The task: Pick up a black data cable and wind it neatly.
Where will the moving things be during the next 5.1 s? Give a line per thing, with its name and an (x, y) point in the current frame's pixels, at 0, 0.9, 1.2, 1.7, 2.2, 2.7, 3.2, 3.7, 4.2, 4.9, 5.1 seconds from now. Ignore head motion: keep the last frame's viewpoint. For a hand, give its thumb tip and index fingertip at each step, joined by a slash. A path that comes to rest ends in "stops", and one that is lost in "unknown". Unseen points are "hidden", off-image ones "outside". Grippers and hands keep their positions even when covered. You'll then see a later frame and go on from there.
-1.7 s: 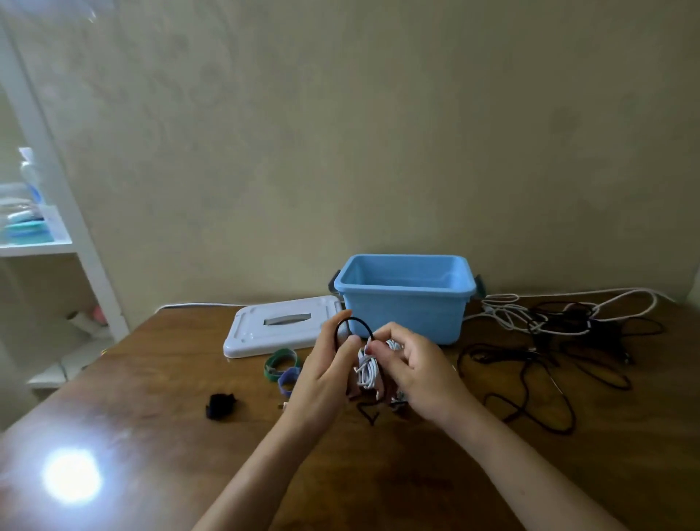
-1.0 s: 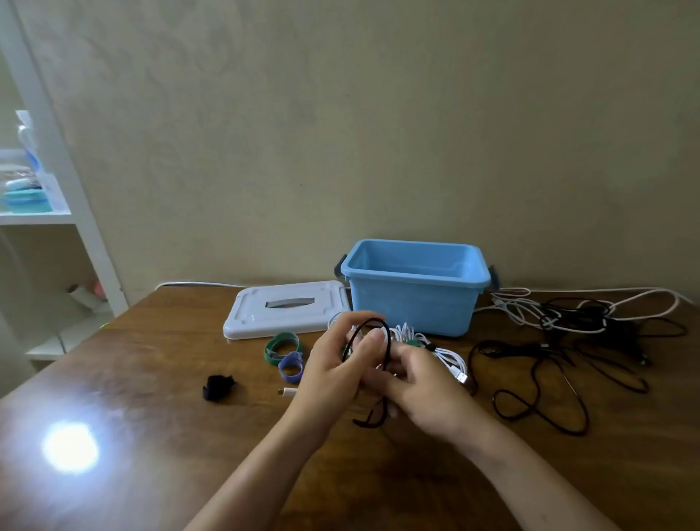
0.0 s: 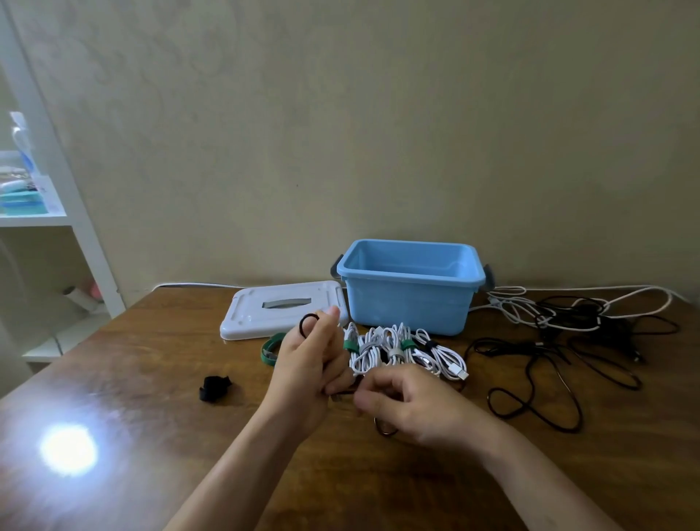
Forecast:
black data cable: (308, 320) (307, 319) (323, 324) (328, 330) (349, 339) (358, 356) (351, 339) (345, 334) (342, 333) (349, 347) (356, 352)
left hand: (338, 312)/(322, 347) (319, 303)/(327, 347) (340, 311)/(338, 355) (348, 326)/(357, 335) (361, 325)/(376, 361) (378, 345)/(361, 380) (371, 337)/(365, 359) (363, 328)/(370, 358) (355, 316)/(374, 344) (365, 334)/(361, 371) (373, 349)/(356, 388)
right hand: (349, 392)/(353, 407) (381, 389)/(397, 400) (385, 379)/(396, 391) (380, 363)/(389, 375) (380, 366)/(410, 374) (412, 340)/(429, 357) (390, 347)/(389, 363) (359, 378)/(363, 390) (346, 411)/(349, 417) (405, 351)/(441, 363) (406, 336)/(421, 359)

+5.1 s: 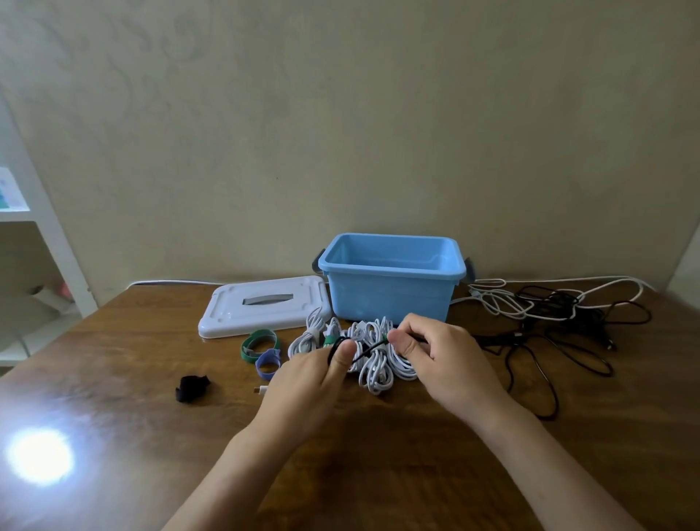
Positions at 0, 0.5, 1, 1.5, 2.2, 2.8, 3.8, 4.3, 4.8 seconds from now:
black data cable: (336, 347) (333, 342) (334, 346) (331, 339) (300, 321) (312, 317) (330, 341) (320, 334) (333, 335)
left hand: (353, 344)/(337, 384) (349, 339)/(340, 369) (352, 341)/(339, 373) (350, 333)/(339, 358) (317, 304)/(325, 354) (320, 305)/(331, 352) (349, 335)/(335, 376) (339, 324)/(334, 359) (351, 324)/(361, 350)
right hand: (386, 330)/(401, 353) (390, 329)/(399, 347) (394, 328)/(395, 346) (393, 323)/(393, 346) (359, 356)/(362, 369) (343, 386)/(366, 409) (391, 329)/(393, 338) (391, 323)/(383, 334) (338, 371)/(336, 369)

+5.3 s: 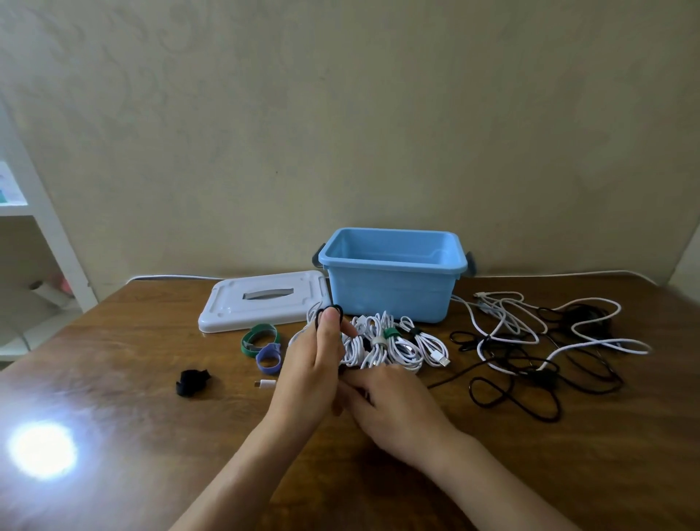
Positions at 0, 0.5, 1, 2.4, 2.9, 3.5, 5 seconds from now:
black data cable: (327, 313) (321, 312) (354, 344) (343, 333) (308, 308) (348, 332) (336, 327)
left hand: (327, 306)/(353, 337) (311, 296)/(339, 339) (349, 321)/(348, 378) (363, 329)/(359, 354) (320, 296)/(326, 341) (347, 309)/(353, 364) (354, 319)/(365, 342)
right hand: (329, 380)/(338, 408) (357, 372)/(379, 393) (374, 332)/(381, 348) (342, 371)/(334, 366) (324, 395)/(328, 408) (336, 405)/(351, 406) (377, 321)/(374, 328)

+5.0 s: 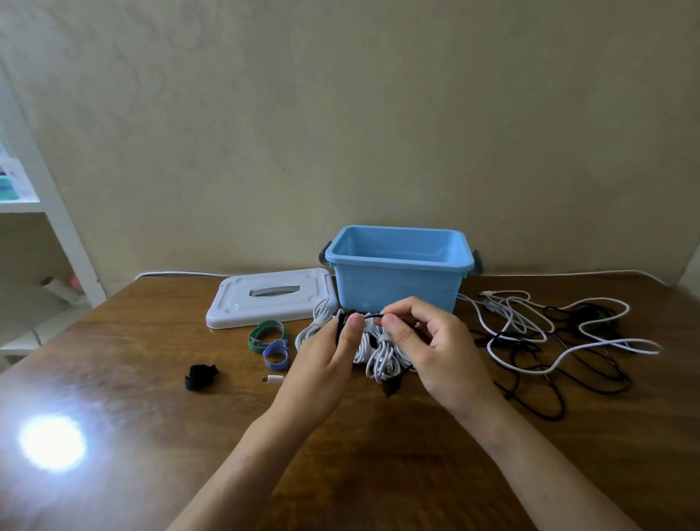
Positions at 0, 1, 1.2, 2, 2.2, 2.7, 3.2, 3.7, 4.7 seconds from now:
black data cable: (343, 323) (342, 327) (340, 325) (333, 313) (353, 330) (361, 351) (373, 349) (376, 355) (349, 339)
left hand: (362, 316)/(372, 339) (365, 318)/(370, 346) (354, 325)/(360, 361) (345, 308)/(366, 343) (374, 324)/(371, 338) (383, 372)/(374, 338) (365, 358)/(373, 362) (388, 369)/(385, 380) (345, 348)/(338, 350)
right hand: (385, 318)/(381, 325) (359, 341)/(350, 339) (348, 353)/(351, 357) (357, 374)/(361, 355) (363, 356)/(375, 337) (372, 330)/(358, 327) (356, 346)/(368, 348) (364, 338)/(389, 367) (345, 316)/(351, 356)

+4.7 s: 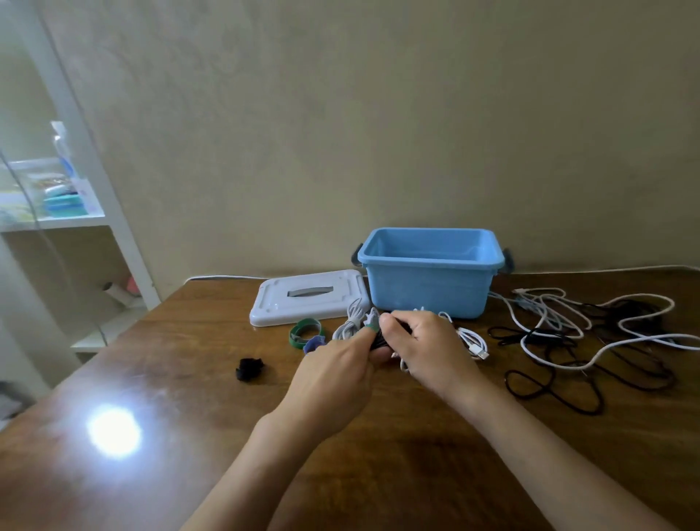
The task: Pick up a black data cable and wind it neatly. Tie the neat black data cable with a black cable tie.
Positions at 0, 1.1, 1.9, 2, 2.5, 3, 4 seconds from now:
black data cable: (387, 333) (202, 346) (406, 306) (408, 310) (397, 309) (407, 319) (402, 323)
black cable tie: (249, 369) (238, 355) (438, 324) (441, 324) (432, 340) (427, 342) (422, 344)
left hand: (384, 341)/(376, 343) (202, 355)/(211, 369) (413, 317)/(418, 325) (416, 323)/(418, 332) (407, 321)/(408, 329) (415, 330)/(420, 331) (408, 332)/(412, 336)
right hand: (383, 311)/(389, 349) (239, 358)/(245, 350) (437, 325)/(440, 326) (441, 325)/(443, 327) (437, 342)/(434, 352) (426, 347)/(421, 344) (428, 346)/(419, 337)

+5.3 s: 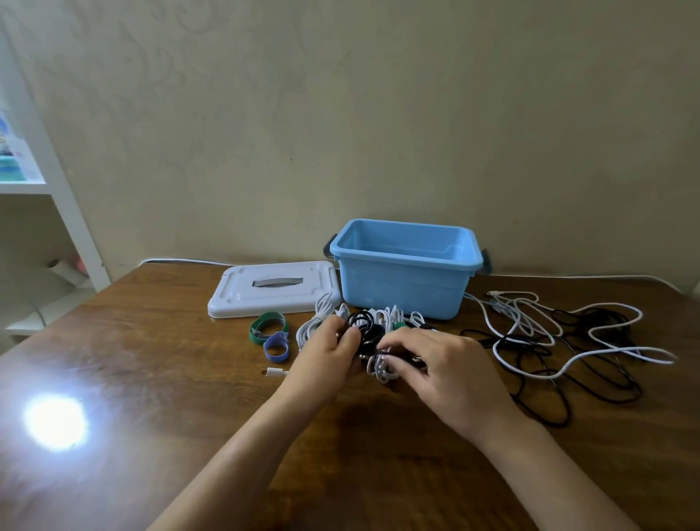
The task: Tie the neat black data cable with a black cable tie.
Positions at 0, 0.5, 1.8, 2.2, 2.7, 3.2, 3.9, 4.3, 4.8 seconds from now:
black data cable: (363, 330) (379, 354) (401, 379) (411, 382) (389, 359) (396, 366) (396, 368) (393, 365) (391, 363)
black cable tie: (374, 350) (386, 344) (412, 351) (407, 343) (378, 328) (390, 333) (394, 343) (387, 337) (387, 333)
left hand: (358, 327)/(358, 342) (376, 344)/(387, 353) (410, 373)/(407, 394) (403, 373)/(400, 394) (386, 345)/(385, 367) (395, 350)/(403, 353) (393, 356)/(386, 358) (392, 349)/(387, 348) (388, 347)/(386, 339)
right hand: (382, 363)/(379, 349) (391, 352)/(394, 338) (398, 331)/(412, 328) (396, 330)/(407, 311) (392, 346)/(396, 334) (402, 336)/(384, 350) (398, 350)/(383, 357) (397, 346)/(387, 350) (394, 346)/(392, 340)

